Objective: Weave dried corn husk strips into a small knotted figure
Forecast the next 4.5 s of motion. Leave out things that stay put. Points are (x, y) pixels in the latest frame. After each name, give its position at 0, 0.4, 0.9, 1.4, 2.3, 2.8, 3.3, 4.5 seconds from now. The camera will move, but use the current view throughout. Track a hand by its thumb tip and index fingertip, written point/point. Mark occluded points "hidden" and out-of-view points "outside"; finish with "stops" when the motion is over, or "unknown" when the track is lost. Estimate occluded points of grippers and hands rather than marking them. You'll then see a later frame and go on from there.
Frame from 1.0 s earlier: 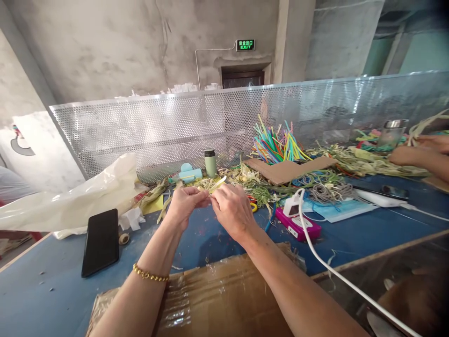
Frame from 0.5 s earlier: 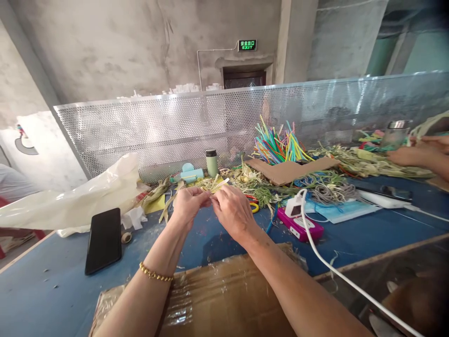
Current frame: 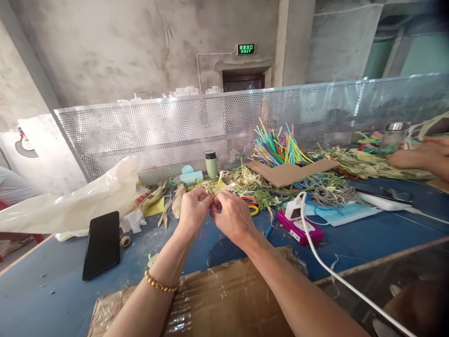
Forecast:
woven corn husk strips: (214, 194) (210, 193) (205, 194) (210, 197) (211, 204) (213, 204) (211, 203) (206, 203)
left hand: (215, 196)/(210, 202) (211, 192)/(209, 195) (208, 192)/(205, 194) (214, 198)/(212, 200) (214, 212)/(215, 214) (219, 213)/(217, 213) (214, 212)/(214, 211) (208, 207)/(205, 206)
right hand: (216, 202)/(216, 208) (218, 199)/(218, 210) (215, 194)/(209, 200) (214, 194)/(214, 200) (215, 202)/(218, 207) (219, 203)/(219, 207) (217, 202)/(219, 206) (213, 206)/(209, 204)

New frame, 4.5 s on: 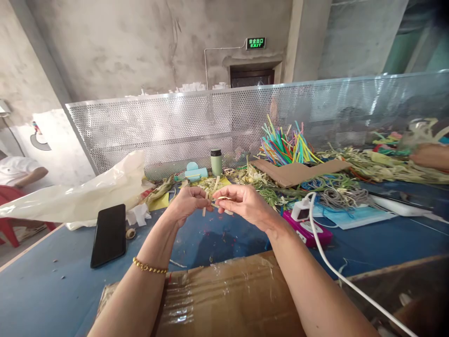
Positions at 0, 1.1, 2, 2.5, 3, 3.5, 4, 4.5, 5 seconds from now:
woven corn husk strips: (210, 200) (215, 198) (219, 195) (222, 202) (225, 205) (229, 207) (220, 198) stops
left hand: (213, 204)/(210, 203) (215, 202)/(214, 203) (221, 201)/(219, 204) (221, 209)/(218, 214) (223, 218)/(221, 221) (229, 221)/(228, 221) (219, 208)/(222, 210) (224, 208)/(225, 210) (227, 202)/(227, 204)
right hand: (218, 203)/(214, 201) (223, 198)/(225, 203) (222, 196)/(224, 200) (223, 197)/(221, 201) (222, 195)/(220, 197) (222, 193)/(221, 197) (221, 191)/(231, 204) (221, 198)/(225, 202) (222, 197)/(225, 200)

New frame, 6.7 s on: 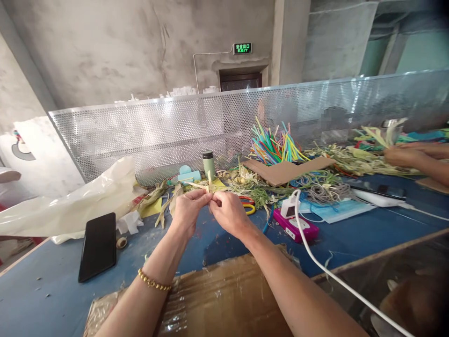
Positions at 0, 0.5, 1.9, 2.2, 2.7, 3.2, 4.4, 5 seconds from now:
woven corn husk strips: (210, 192) (206, 193) (213, 203) (219, 210) (218, 206) (214, 199) (216, 200) (208, 192)
left hand: (217, 194)/(213, 194) (211, 189)/(207, 191) (224, 212)/(220, 213) (224, 213)/(222, 215) (225, 210)/(223, 212) (218, 198)/(218, 202) (223, 204)/(221, 206) (211, 192)/(208, 193)
right hand: (212, 200)/(214, 211) (211, 205)/(212, 215) (211, 199)/(211, 204) (213, 198)/(213, 204) (215, 187)/(214, 191) (216, 193)/(219, 201) (219, 193)/(222, 199) (221, 186)/(220, 192)

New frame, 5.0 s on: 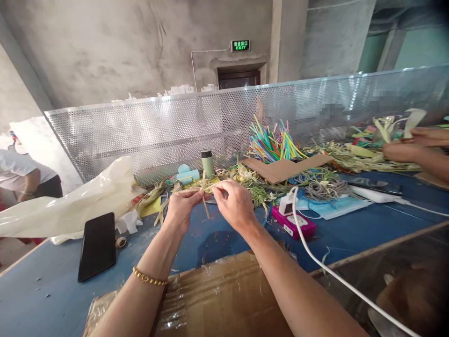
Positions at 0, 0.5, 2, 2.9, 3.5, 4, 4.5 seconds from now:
left hand: (209, 191)/(206, 191) (216, 192)/(215, 195) (214, 189)/(213, 187) (209, 185)/(203, 185) (217, 191)/(215, 192) stops
right hand: (219, 184)/(219, 190) (214, 188)/(218, 195) (204, 194)/(214, 203) (204, 197)/(209, 206) (211, 187)/(212, 192) (216, 186)/(218, 194) (214, 184)/(216, 192)

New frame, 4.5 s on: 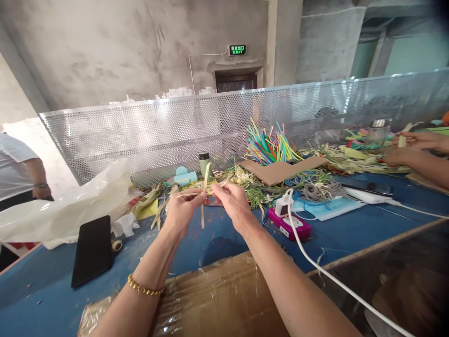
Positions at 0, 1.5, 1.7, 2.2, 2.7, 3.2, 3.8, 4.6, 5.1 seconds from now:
woven corn husk strips: (206, 193) (212, 204) (212, 205) (213, 208) (213, 204) (213, 207) (213, 206) (213, 200) (206, 195)
left hand: (213, 194)/(212, 194) (214, 211)/(214, 217) (217, 208)/(215, 217) (218, 210)/(216, 219) (216, 207)/(213, 218) (214, 213)/(211, 221) (215, 210)/(214, 214) (216, 204)/(216, 204) (211, 194)/(208, 196)
right hand: (211, 186)/(212, 194) (207, 200)/(209, 204) (209, 198)/(211, 203) (212, 199)/(212, 203) (211, 197)/(211, 201) (211, 198)/(211, 204) (211, 194)/(210, 197) (215, 194)/(217, 198) (217, 186)/(218, 192)

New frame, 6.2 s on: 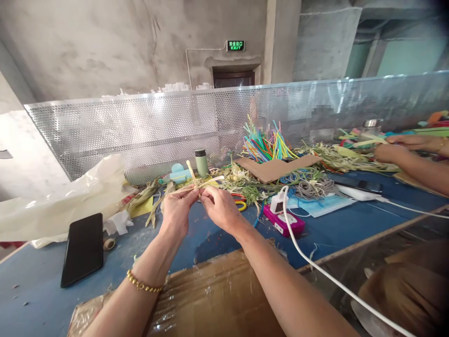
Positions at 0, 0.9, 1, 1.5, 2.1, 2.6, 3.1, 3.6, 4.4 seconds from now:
woven corn husk strips: (199, 188) (202, 189) (202, 189) (203, 188) (201, 189) (202, 187) (201, 190) (201, 190) (204, 196)
left hand: (203, 188)/(202, 188) (205, 188)/(204, 190) (208, 190)/(206, 192) (209, 191)/(207, 193) (206, 191)/(204, 190) (206, 187)/(205, 188) (206, 190)/(204, 192) (206, 191)/(204, 193) (209, 199)/(209, 202)
right hand: (204, 197)/(203, 202) (204, 186)/(204, 189) (204, 186)/(205, 190) (208, 186)/(211, 193) (208, 184)/(212, 192) (205, 184)/(207, 192) (205, 187)/(208, 195) (208, 187)/(210, 194) (205, 191)/(210, 198)

